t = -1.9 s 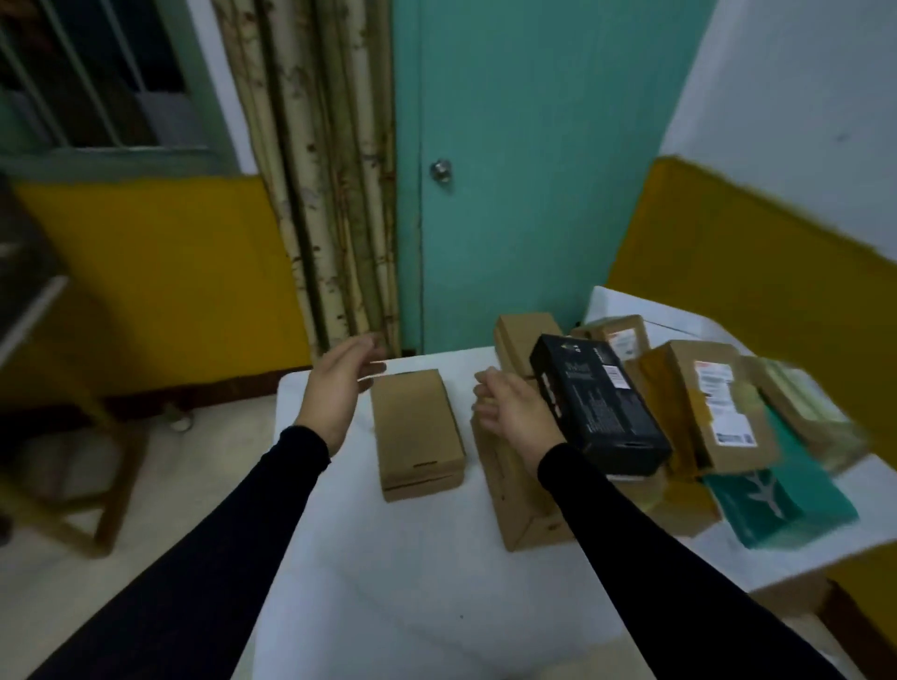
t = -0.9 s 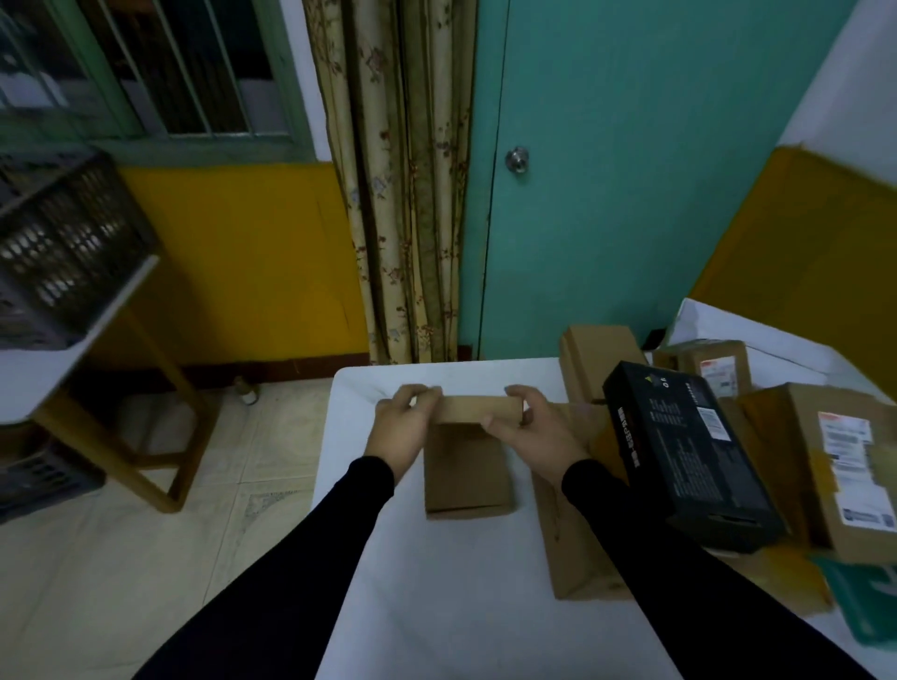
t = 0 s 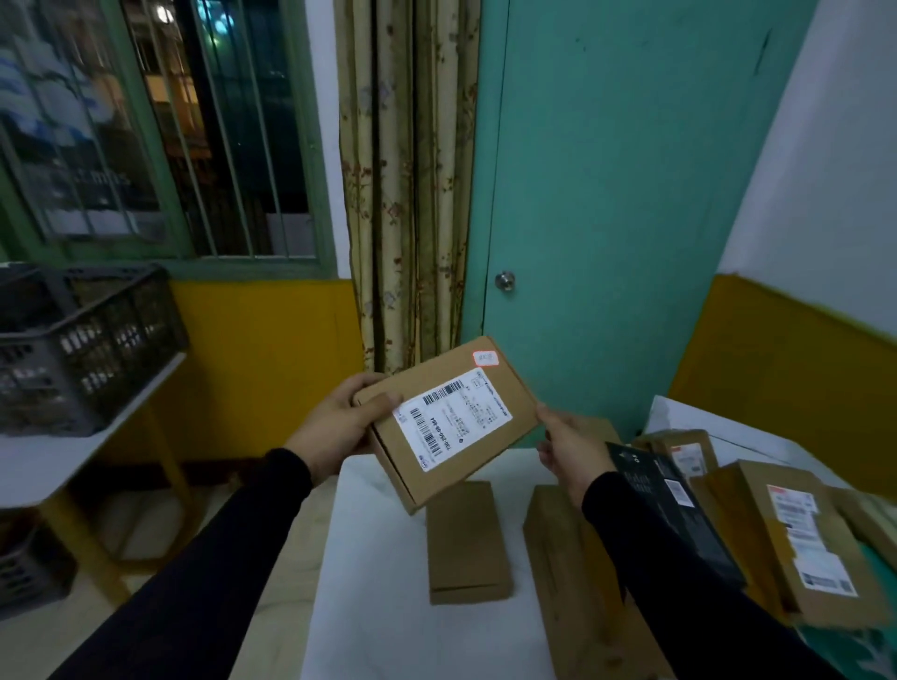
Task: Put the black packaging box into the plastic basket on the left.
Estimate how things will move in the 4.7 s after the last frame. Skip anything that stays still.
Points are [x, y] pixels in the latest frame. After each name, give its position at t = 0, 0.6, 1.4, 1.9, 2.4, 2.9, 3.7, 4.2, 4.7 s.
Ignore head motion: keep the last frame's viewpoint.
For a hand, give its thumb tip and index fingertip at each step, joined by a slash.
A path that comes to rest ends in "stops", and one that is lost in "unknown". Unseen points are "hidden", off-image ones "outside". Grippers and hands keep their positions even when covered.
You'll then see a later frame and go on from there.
flat cardboard box with red-edged corner sticker: [448, 421] [444, 481] [458, 401] [311, 412] outside outside outside [68, 358] [83, 389]
left hand: [398, 394]/[395, 381] [422, 369]/[421, 364] [412, 379]/[398, 343] [246, 400]/[228, 366] outside outside outside [39, 354]/[42, 362] [47, 369]/[34, 366]
right hand: [538, 402]/[538, 414] [493, 440]/[488, 415] [503, 405]/[517, 371] [366, 401]/[375, 364] [17, 413]/[40, 378] outside [7, 276]/[24, 262] [57, 334]/[69, 344] [85, 371]/[100, 379]

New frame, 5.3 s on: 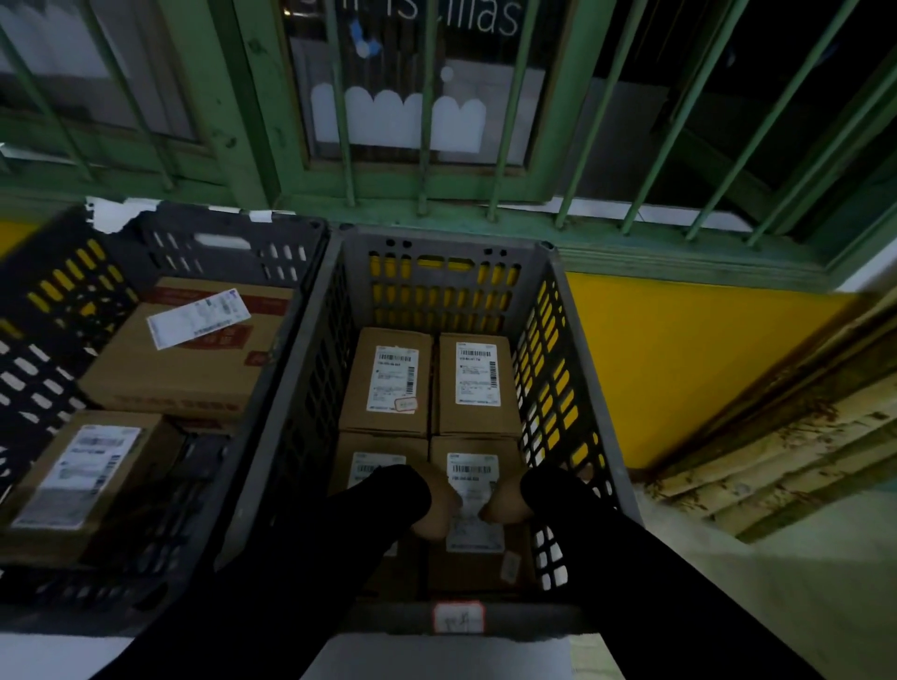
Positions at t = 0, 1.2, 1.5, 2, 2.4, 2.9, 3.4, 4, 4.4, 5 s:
flat cardboard box with red-edged corner sticker: [476, 512] outside hidden hidden hidden hidden hidden hidden hidden hidden
left hand: [436, 522]/[446, 506] outside unknown

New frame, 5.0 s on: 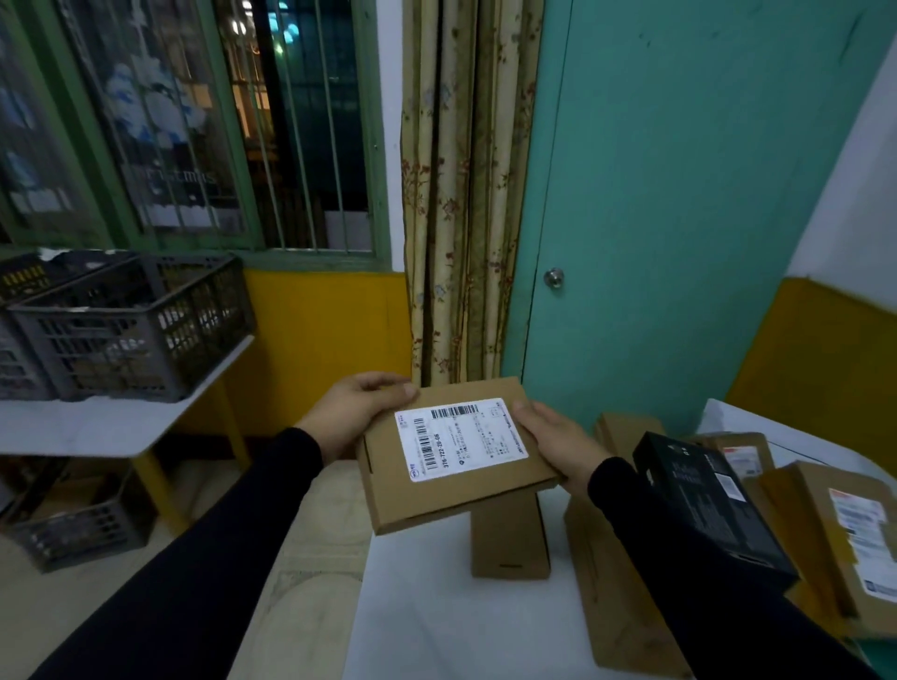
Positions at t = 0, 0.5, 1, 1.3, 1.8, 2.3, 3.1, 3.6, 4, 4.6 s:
flat cardboard box with white shipping label: [457, 451] [462, 359] [433, 384] [451, 386] [439, 394] [204, 417] outside [8, 266] [90, 265] [159, 313]
left hand: [415, 384]/[410, 379] [423, 381]/[364, 345] [395, 353]/[381, 321] [405, 352]/[395, 321] [391, 365]/[379, 336] [119, 403]/[115, 375] outside outside [61, 250]/[71, 251] [133, 298]/[138, 294]
right hand: [512, 401]/[498, 409] [523, 377]/[530, 365] [497, 368]/[505, 350] [504, 356]/[511, 328] [493, 362]/[496, 335] [249, 370]/[260, 350] [8, 304]/[21, 294] [39, 249]/[59, 245] [112, 260]/[131, 260] [170, 307]/[189, 309]

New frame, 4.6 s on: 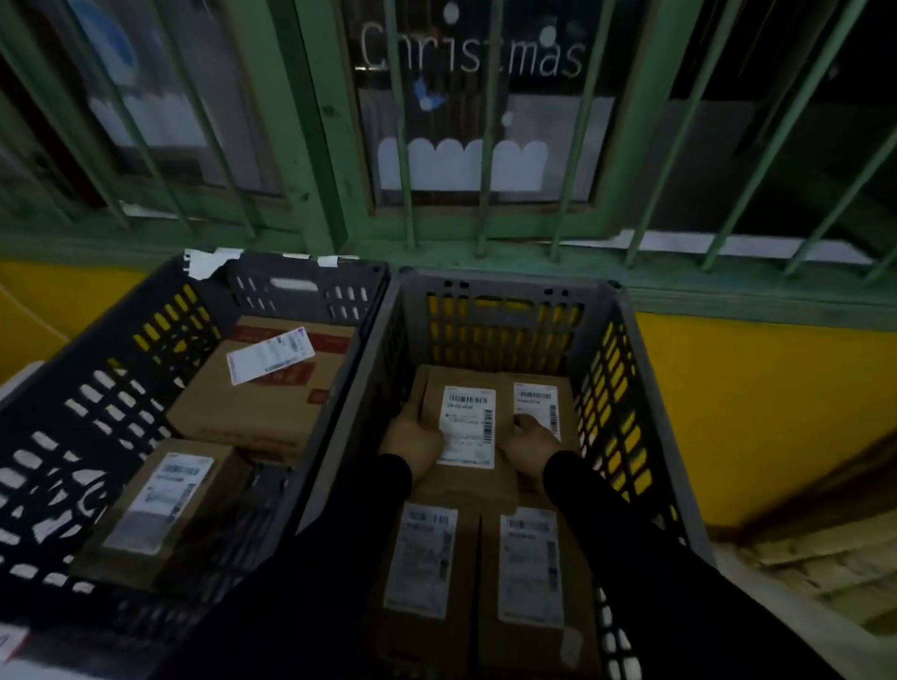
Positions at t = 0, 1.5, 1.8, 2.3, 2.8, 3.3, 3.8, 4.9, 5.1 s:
flat cardboard box with white shipping label: [467, 437] [421, 439] [421, 439] hidden hidden hidden hidden hidden hidden
left hand: [438, 429]/[425, 397] [451, 274]/[455, 253] [630, 336]/[689, 307] unknown
right hand: [496, 430]/[510, 413] [620, 328]/[606, 324] outside unknown

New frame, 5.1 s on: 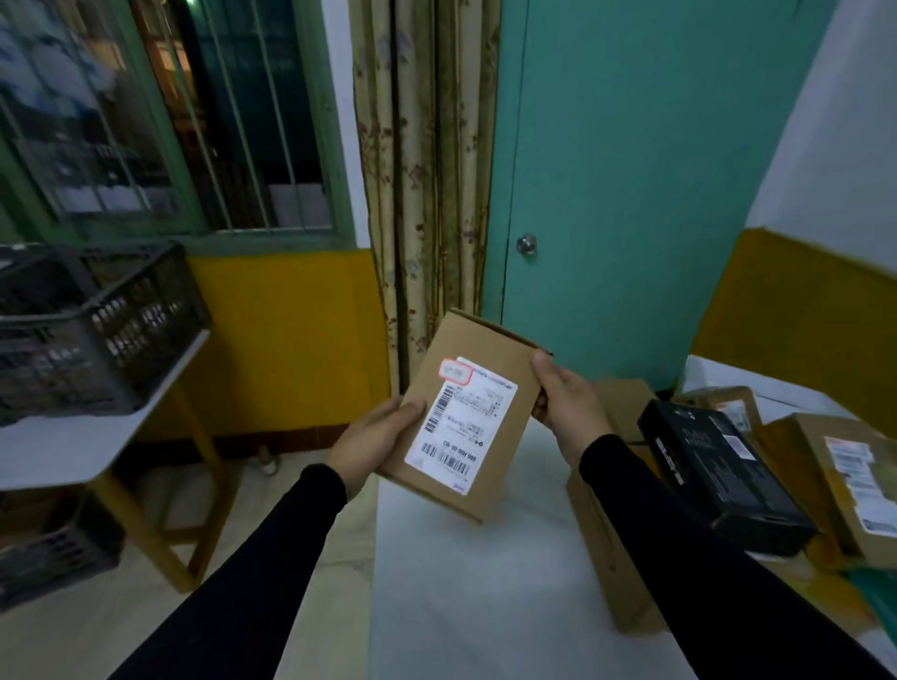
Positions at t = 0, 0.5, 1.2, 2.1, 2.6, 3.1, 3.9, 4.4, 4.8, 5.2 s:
flat cardboard box with red-edged sticker on label: [464, 416] [457, 381] [442, 368] [392, 370] [37, 402] outside [29, 259] [109, 296] [138, 301] [145, 308]
left hand: [429, 401]/[432, 406] [392, 374]/[372, 358] [382, 319]/[365, 286] [327, 363]/[312, 341] outside outside outside [71, 292]/[85, 297] [107, 302]/[115, 301] [114, 312]/[126, 313]
right hand: [532, 355]/[513, 375] [543, 356]/[553, 350] [514, 367]/[516, 361] [445, 347]/[447, 321] [92, 388]/[112, 355] outside [35, 254]/[55, 251] [111, 285]/[129, 289] [142, 301]/[162, 295] [133, 319]/[157, 311]

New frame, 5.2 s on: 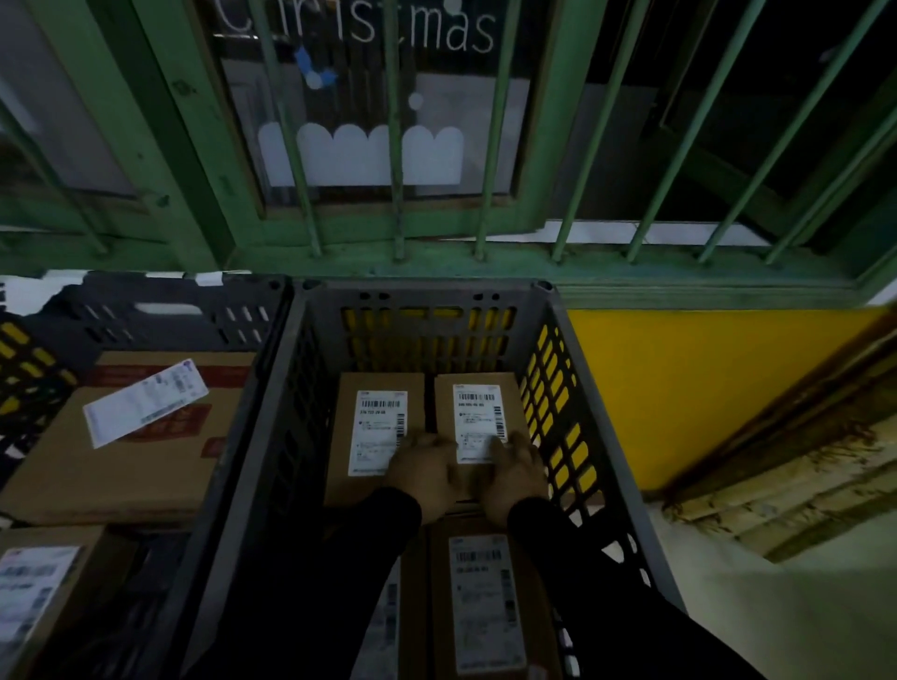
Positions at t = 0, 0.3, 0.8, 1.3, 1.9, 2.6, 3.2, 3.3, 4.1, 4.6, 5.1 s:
flat cardboard box with red-edged sticker on label: [481, 432] [479, 432] [477, 473] [477, 473] hidden hidden hidden hidden hidden hidden hidden
left hand: [455, 470]/[457, 453] [457, 497]/[457, 448] [431, 387]/[426, 352] [845, 526]/[867, 457] unknown
right hand: [477, 470]/[494, 432] [478, 471]/[492, 428] [529, 388]/[526, 376] outside unknown

